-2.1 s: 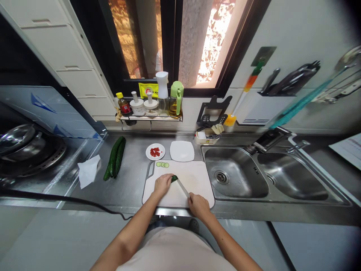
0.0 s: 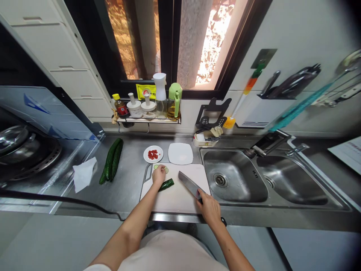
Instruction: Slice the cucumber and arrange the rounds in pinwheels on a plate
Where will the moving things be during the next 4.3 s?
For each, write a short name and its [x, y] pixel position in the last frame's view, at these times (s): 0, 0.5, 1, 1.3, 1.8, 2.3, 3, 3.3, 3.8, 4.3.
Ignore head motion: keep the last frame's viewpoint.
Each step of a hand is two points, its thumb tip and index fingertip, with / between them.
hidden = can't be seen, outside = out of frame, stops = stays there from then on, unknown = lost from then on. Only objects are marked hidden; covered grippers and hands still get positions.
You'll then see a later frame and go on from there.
kitchen knife with black handle: [197, 193] [198, 194] [197, 194] [195, 193] [193, 194] [184, 191] [179, 189] [179, 188] [179, 189] [181, 195]
left hand: [163, 170]/[165, 167] [164, 171]/[165, 169] [164, 170]/[166, 169] [167, 175]/[167, 174] [154, 176]/[156, 172] [168, 182]/[169, 179] [170, 183]/[173, 180] stops
right hand: [199, 200]/[199, 190] [199, 200]/[199, 190] [199, 199]/[198, 190] [197, 198]/[196, 192] [193, 197]/[193, 194] [186, 193]/[186, 194] [180, 192]/[181, 192] [180, 192]/[181, 192] [181, 193]/[180, 192] [184, 198]/[182, 198]

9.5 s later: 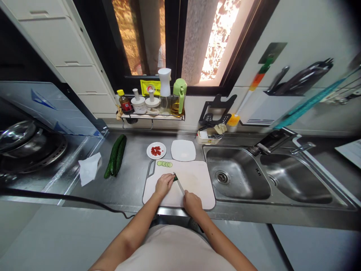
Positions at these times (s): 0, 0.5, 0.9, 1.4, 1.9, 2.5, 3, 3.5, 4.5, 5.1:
kitchen knife with black handle: [183, 193] [181, 186] [182, 189] [192, 190] [197, 184] [199, 186] [201, 187] [203, 188] [203, 188] [199, 187]
thin cucumber round: hidden hidden hidden hidden [181, 173] [181, 177] [174, 170] [171, 166] stops
left hand: [173, 179]/[176, 176] [173, 179]/[176, 176] [173, 178]/[176, 176] [173, 178]/[175, 174] [170, 170]/[172, 167] [179, 177]/[180, 174] [175, 170]/[174, 170] [171, 166]/[170, 164] [170, 166]/[172, 167] [172, 172]/[172, 169]
right hand: [187, 196]/[186, 196] [184, 189]/[182, 188] [186, 192]/[184, 192] [194, 193]/[193, 193] [200, 190]/[199, 181] [201, 191]/[199, 181] [203, 191]/[202, 182] [205, 193]/[204, 185] [205, 194]/[204, 185] [201, 189]/[200, 186]

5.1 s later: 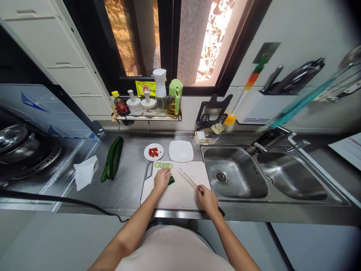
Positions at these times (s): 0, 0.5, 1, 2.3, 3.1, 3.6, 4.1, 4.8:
kitchen knife with black handle: [197, 187] [187, 185] [184, 186] [179, 186] [183, 194] [179, 186] [182, 193] [179, 188]
left hand: [170, 173]/[170, 170] [171, 180]/[173, 177] stops
right hand: [199, 189]/[198, 187] [186, 185]/[186, 185] [184, 186]/[184, 187] [182, 189]/[181, 189] [185, 196]/[184, 195] [182, 190]/[180, 189] [185, 196]/[183, 196] [182, 192]/[181, 192]

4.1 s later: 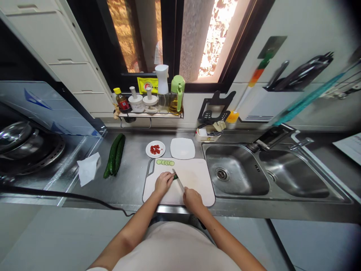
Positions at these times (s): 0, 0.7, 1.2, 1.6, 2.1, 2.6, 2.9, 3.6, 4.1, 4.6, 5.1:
kitchen knife with black handle: [183, 190] [180, 185] [181, 187] [180, 185] [181, 185] [182, 189] [180, 184] [182, 190] [182, 188] [178, 180] [179, 183]
right hand: [186, 193]/[185, 192] [184, 189]/[182, 188] [185, 190]/[183, 190] [184, 189]/[182, 188] [184, 190]/[182, 189] [185, 192]/[183, 191] [184, 188]/[182, 188] [186, 193]/[184, 193] [186, 192]/[184, 191] [181, 183]/[179, 181] [182, 186]/[181, 185]

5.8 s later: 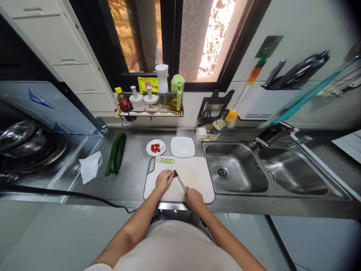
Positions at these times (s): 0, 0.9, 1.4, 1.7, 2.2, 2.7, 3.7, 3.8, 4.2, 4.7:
kitchen knife with black handle: [185, 190] [192, 182] [195, 182] [196, 183] [198, 184] [204, 186] [205, 184] [205, 185] [201, 182] [192, 178]
thin cucumber round: hidden [178, 171] [179, 172] [182, 174] [182, 173] [174, 163] stops
left hand: [173, 174]/[175, 172] [167, 170]/[168, 168] [176, 173]/[177, 170] [179, 174]/[180, 171] [181, 172]/[181, 170] [171, 164]/[172, 162] [172, 163]/[174, 162] [172, 162]/[175, 162] [167, 161]/[169, 159] [169, 171]/[171, 169]
right hand: [188, 193]/[186, 192] [195, 186]/[193, 177] [198, 186]/[195, 176] [200, 186]/[196, 177] [201, 187]/[197, 178] [206, 191]/[204, 181] [206, 191]/[204, 180] [206, 191]/[204, 181] [202, 186]/[202, 179] [193, 180]/[191, 180]

